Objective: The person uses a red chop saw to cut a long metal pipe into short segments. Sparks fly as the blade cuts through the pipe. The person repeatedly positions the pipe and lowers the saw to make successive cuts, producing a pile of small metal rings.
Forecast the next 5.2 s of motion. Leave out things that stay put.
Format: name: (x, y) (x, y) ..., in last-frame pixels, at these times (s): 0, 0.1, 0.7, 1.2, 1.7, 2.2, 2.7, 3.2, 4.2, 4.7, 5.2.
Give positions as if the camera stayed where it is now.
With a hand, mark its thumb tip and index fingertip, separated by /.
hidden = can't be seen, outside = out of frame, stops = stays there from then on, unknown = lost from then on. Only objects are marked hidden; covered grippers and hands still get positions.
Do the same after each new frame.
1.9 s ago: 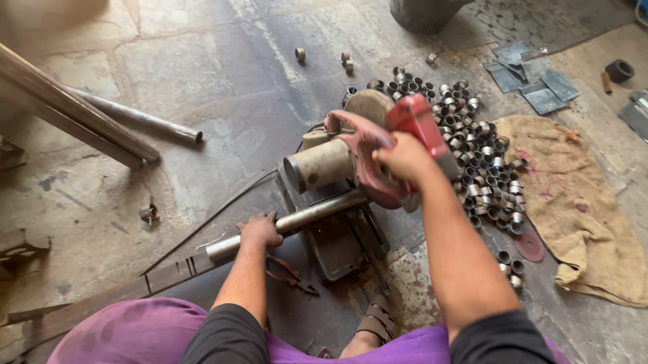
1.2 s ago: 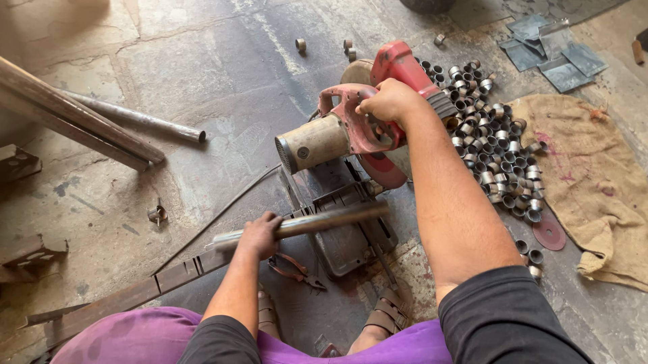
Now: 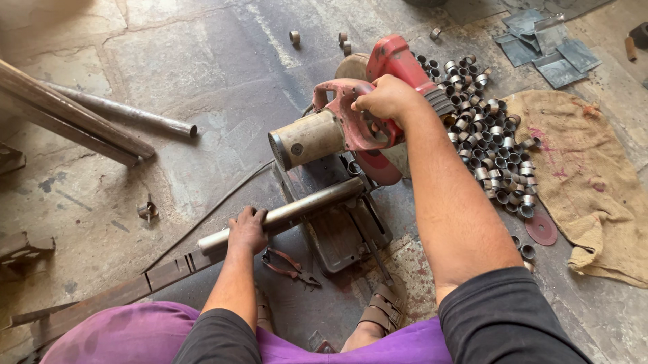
red chop saw: (354, 126) (353, 126) (348, 117) (349, 113) (347, 114) (347, 118) (345, 128) (348, 143) (351, 148) stops
shiny metal pipe: (282, 214) (280, 214) (277, 200) (281, 203) (283, 214) stops
left hand: (265, 234)/(266, 211) (263, 233)/(262, 208) (259, 218)/(266, 195) (262, 222)/(263, 198) (269, 233)/(268, 207) (281, 231)/(277, 210) (281, 230)/(280, 208) (280, 231)/(279, 209) stops
right hand: (357, 109)/(364, 107) (355, 109)/(363, 105) (349, 93)/(362, 91) (350, 88)/(359, 87) (351, 90)/(362, 87) (348, 96)/(358, 96) (350, 112)/(362, 109) (354, 131)/(362, 129) (357, 138)/(366, 134) (358, 141)/(368, 137) (360, 145)/(371, 142)

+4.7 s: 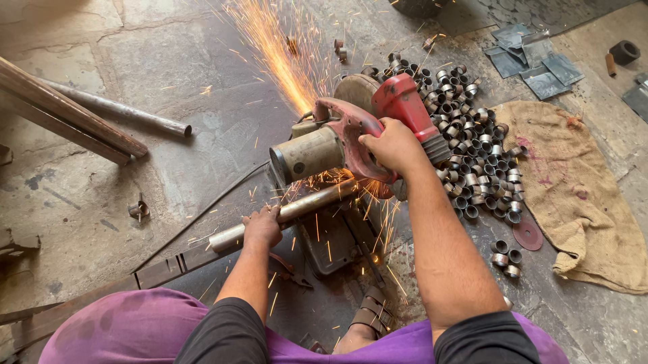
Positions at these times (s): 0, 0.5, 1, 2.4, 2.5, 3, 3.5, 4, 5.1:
red chop saw: (352, 150) (353, 152) (353, 156) (355, 163) (356, 164) (356, 167) (358, 172) (358, 176) (343, 124)
left hand: (274, 229)/(277, 206) (275, 228)/(277, 205) (274, 230)/(277, 206) (276, 228)/(278, 206) (279, 229)/(277, 208) (284, 231)/(275, 212) (285, 236)/(276, 212) (285, 233)/(275, 207) (279, 227)/(271, 202)
right hand: (361, 140)/(370, 137) (362, 144)/(372, 142) (363, 151)/(373, 147) (372, 170)/(382, 160) (371, 172)/(382, 161) (372, 177)/(383, 166) (372, 182)/(382, 170) (375, 188)/(383, 175) (347, 106)/(359, 105)

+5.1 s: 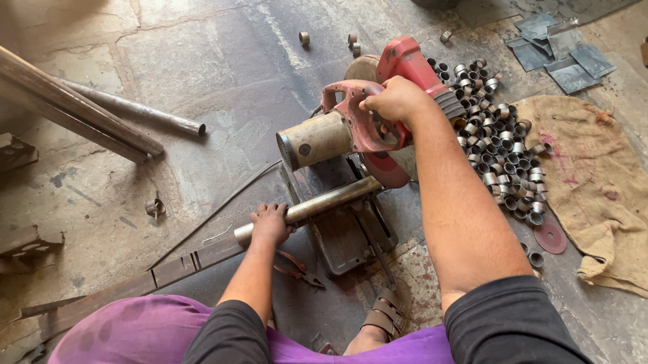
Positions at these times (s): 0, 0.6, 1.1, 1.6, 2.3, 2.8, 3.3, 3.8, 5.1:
red chop saw: (359, 127) (358, 130) (361, 144) (361, 145) (362, 147) (364, 150) (363, 154) (365, 157) (367, 164)
left hand: (293, 230)/(285, 205) (284, 225)/(275, 207) (285, 224)/(276, 210) (283, 226)/(275, 211) (284, 228)/(275, 212) (279, 228)/(279, 210) (284, 229)/(277, 212) stops
right hand: (364, 109)/(375, 107) (366, 114)/(375, 117) (370, 129)/(375, 131) (369, 134)/(376, 133) (372, 138)/(381, 135) (376, 142)/(386, 139) (376, 148)/(387, 146) (379, 156)/(390, 150) (384, 170)/(395, 161)

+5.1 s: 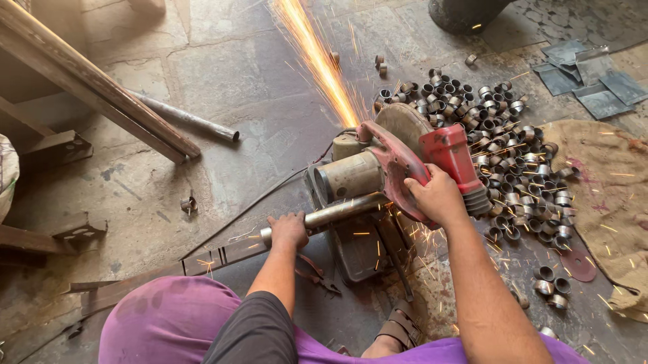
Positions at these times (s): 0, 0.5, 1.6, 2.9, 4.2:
red chop saw: (391, 174) (392, 177) (392, 180) (386, 133) (388, 137)
shiny metal pipe: (325, 216) (325, 217) (325, 219) (336, 211) (352, 231)
left hand: (306, 234)/(301, 217) (307, 235)/(301, 218) (311, 239)/(301, 216) (299, 234)/(301, 218) (305, 241)/(316, 224)
right hand: (407, 181)/(418, 172) (409, 187)/(420, 177) (409, 192)/(420, 181) (390, 113)/(403, 112) (391, 117)/(402, 115)

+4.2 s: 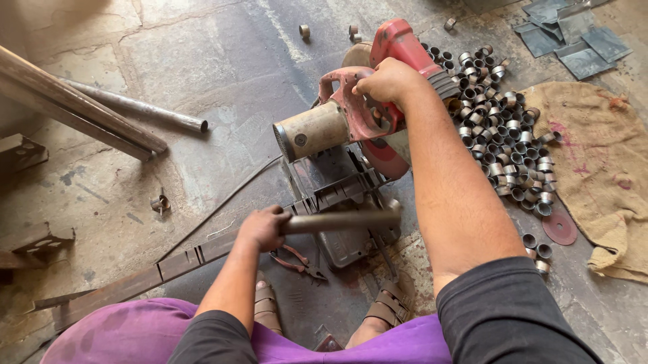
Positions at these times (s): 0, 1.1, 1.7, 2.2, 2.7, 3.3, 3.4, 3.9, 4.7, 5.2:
red chop saw: (356, 116) (351, 119) (353, 131) (357, 137) (358, 138) (358, 140) (358, 140) (358, 141) (358, 146) (359, 149)
shiny metal pipe: (329, 221) (314, 198) (313, 199) (312, 201) stops
left hand: (279, 237)/(291, 217) (281, 222)/(275, 204) (283, 220)/(276, 206) (283, 224)/(276, 208) (282, 224)/(277, 209) (283, 224)/(276, 209) (283, 224)/(277, 209) (275, 226)/(276, 208) (283, 225)/(277, 210) (285, 225)/(277, 210)
right hand: (358, 93)/(371, 91) (359, 102)/(369, 101) (364, 116)/(371, 119) (365, 125)/(372, 126) (368, 127)/(376, 125) (368, 131)/(376, 126) (368, 132)/(377, 126) (368, 137)/(378, 130) (369, 143)/(379, 136) (371, 148)/(383, 139)

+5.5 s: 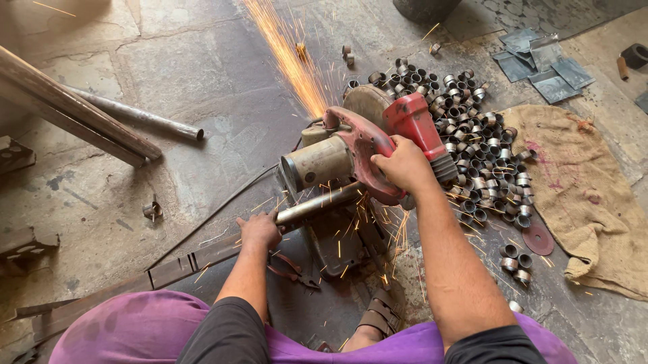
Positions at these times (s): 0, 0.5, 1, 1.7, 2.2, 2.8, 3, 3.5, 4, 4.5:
red chop saw: (360, 159) (362, 161) (363, 166) (366, 169) (364, 171) (365, 173) (366, 174) (366, 174) (366, 180) (357, 138)
right hand: (374, 159)/(384, 149) (376, 164)/(386, 153) (378, 170)/(389, 158) (381, 176)/(390, 165) (381, 181)/(390, 166) (382, 184)/(392, 171) (383, 185)/(392, 172) (383, 186)/(393, 173) (384, 195)/(394, 179) (363, 123)/(368, 119)

